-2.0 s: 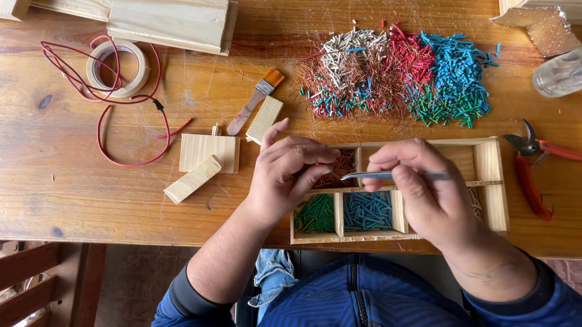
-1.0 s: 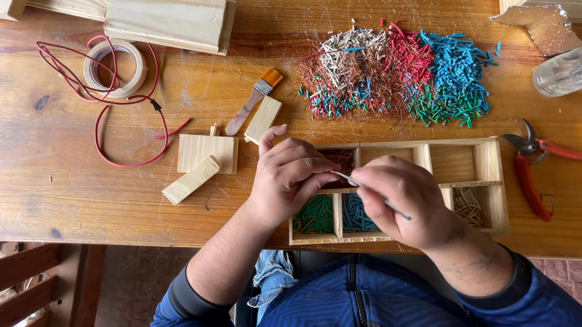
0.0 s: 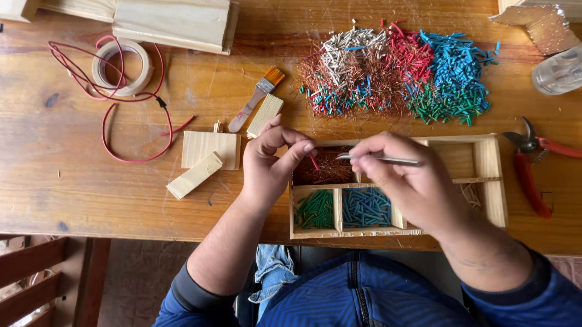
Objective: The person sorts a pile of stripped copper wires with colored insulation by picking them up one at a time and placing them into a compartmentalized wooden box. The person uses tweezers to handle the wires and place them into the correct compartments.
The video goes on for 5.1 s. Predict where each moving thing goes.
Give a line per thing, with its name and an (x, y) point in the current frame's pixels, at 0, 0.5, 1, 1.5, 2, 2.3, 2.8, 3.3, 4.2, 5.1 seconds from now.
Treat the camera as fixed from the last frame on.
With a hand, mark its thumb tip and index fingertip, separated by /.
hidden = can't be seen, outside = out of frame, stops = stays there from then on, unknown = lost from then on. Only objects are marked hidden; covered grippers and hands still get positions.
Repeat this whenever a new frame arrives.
metal tweezers: (380, 159) (364, 173) (375, 183) (483, 212) (512, 127) (447, 101) (404, 100) (402, 102) (404, 103) (412, 100)
left hand: (311, 145)/(306, 151) (327, 157)/(318, 156) (342, 165)/(335, 154) (310, 136)/(317, 143) (305, 76)/(314, 84) (289, 80)/(303, 88) (304, 86)/(316, 93) (308, 88)/(319, 96) (319, 91)/(327, 98) (321, 91)/(330, 99)
right hand: (363, 163)/(352, 160) (351, 176)/(348, 159) (360, 176)/(350, 169) (465, 212)/(455, 194) (502, 127)/(499, 121) (433, 103)/(434, 96) (392, 102)/(393, 98) (389, 104)/(390, 100) (392, 105)/(393, 101) (405, 101)/(407, 98)

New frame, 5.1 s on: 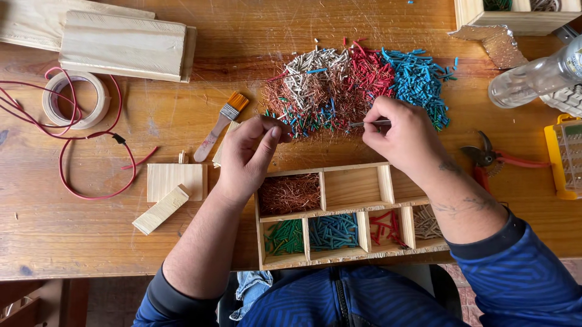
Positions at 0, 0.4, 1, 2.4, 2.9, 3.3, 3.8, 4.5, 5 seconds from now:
metal tweezers: (375, 123) (369, 127) (369, 128) (297, 191) (287, 194) (278, 196) (268, 199) (280, 192) (278, 194)
left hand: (281, 126)/(291, 131) (282, 126)/(292, 132) (281, 127)/(292, 133) (272, 122)/(285, 129) stops
right hand: (369, 123)/(370, 121) (361, 128)/(360, 125) (361, 128)/(361, 126) (307, 188)/(313, 201) (286, 190)/(290, 202) (273, 201)/(286, 208) (272, 214)/(286, 216) (287, 195)/(288, 201) (284, 193)/(284, 202)

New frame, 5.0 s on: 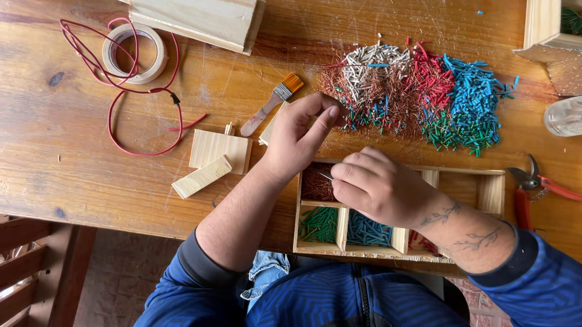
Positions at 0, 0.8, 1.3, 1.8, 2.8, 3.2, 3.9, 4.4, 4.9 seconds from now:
metal tweezers: (329, 178) (329, 176) hidden hidden (332, 175) (387, 131) (365, 124) (361, 125) (369, 160)
left hand: (340, 108)/(346, 118) (339, 108)/(345, 120) (339, 109)/(344, 119) (338, 110)/(342, 121) (340, 109)/(343, 122) (333, 106)/(340, 119) (331, 98)/(339, 109) (327, 96)/(336, 105) (331, 98)/(341, 107)
right hand: (334, 178)/(334, 187) (331, 190)/(339, 198) (320, 201)/(332, 200) (323, 202)/(332, 202) (338, 173)/(336, 179) (388, 137)/(392, 135) (364, 126)/(363, 121) (367, 125)/(362, 125) (377, 148)/(371, 154)

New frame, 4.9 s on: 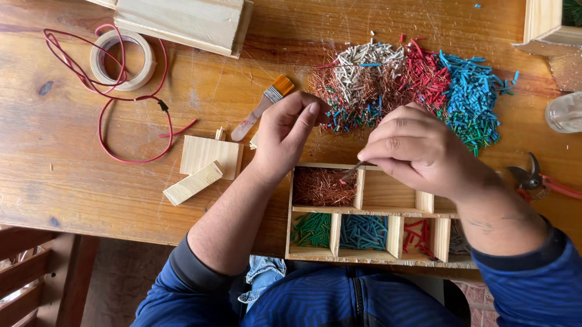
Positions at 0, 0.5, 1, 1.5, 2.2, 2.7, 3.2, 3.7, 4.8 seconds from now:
metal tweezers: (358, 166) (440, 214) (357, 109) (352, 108) (381, 170) (408, 149) (368, 129) (385, 132) (380, 186)
short red insulation piece: (343, 182) (422, 224) hidden hidden hidden hidden hidden hidden hidden
short blue wire piece: hidden hidden hidden (326, 113) (364, 188) hidden hidden hidden hidden
left hand: (318, 103)/(329, 111) (314, 103)/(324, 111) (305, 99)/(313, 114) (306, 100)/(317, 115) (309, 102)/(320, 115) (310, 101)/(321, 112) (314, 101)/(327, 107) (313, 102)/(326, 109) (356, 190)/(354, 184)
right hand: (366, 153)/(359, 159) (449, 209)/(438, 210) (369, 106)/(363, 104) (365, 104)/(360, 102) (389, 165)/(383, 163) (390, 151)/(386, 147) (376, 131)/(375, 132) (384, 134)/(382, 134) (389, 179)/(390, 181)

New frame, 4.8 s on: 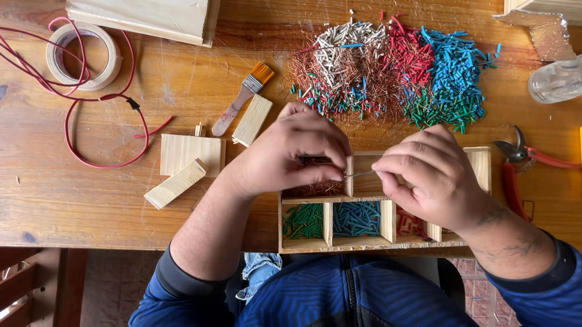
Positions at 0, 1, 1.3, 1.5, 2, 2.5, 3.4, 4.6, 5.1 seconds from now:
metal tweezers: (369, 173) (308, 160) (315, 158) (333, 162) (368, 177) (376, 180) (377, 189) (369, 183) (375, 183)
short blue wire piece: hidden (295, 162) (299, 166) (309, 172) (339, 181) (341, 178) (343, 180) (333, 170) (342, 172)
left hand: (344, 180)/(342, 173) (295, 100)/(304, 109) (295, 106)/(310, 110) (305, 149)/(320, 155) (339, 190)/(338, 182) (344, 185)/(341, 180) (349, 187)/(342, 183) (342, 172)/(326, 169) (345, 177)/(343, 169)
right hand: (377, 166)/(379, 167) (314, 154)/(318, 155) (327, 156)/(322, 152) (340, 160)/(341, 155) (378, 180)/(373, 173) (377, 186)/(379, 180) (368, 193)/(366, 183) (366, 185)/(363, 179) (374, 186)/(365, 177)

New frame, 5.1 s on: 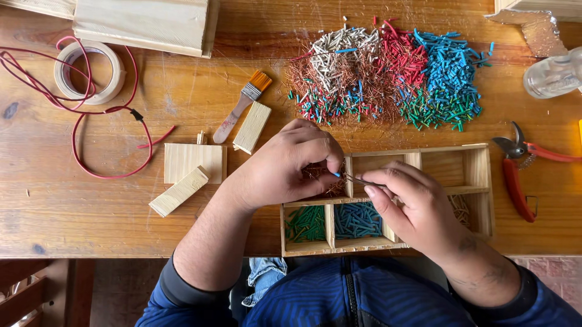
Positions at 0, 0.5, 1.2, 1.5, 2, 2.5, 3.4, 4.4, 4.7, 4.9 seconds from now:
metal tweezers: (371, 183) (370, 186) (370, 185) (376, 184) (363, 180) stops
left hand: (341, 179)/(338, 171) (345, 183)/(340, 175) (348, 184)/(346, 178) (350, 181)/(348, 169) (350, 187)/(343, 173) (349, 186)/(343, 173) (350, 185)/(342, 175) stops

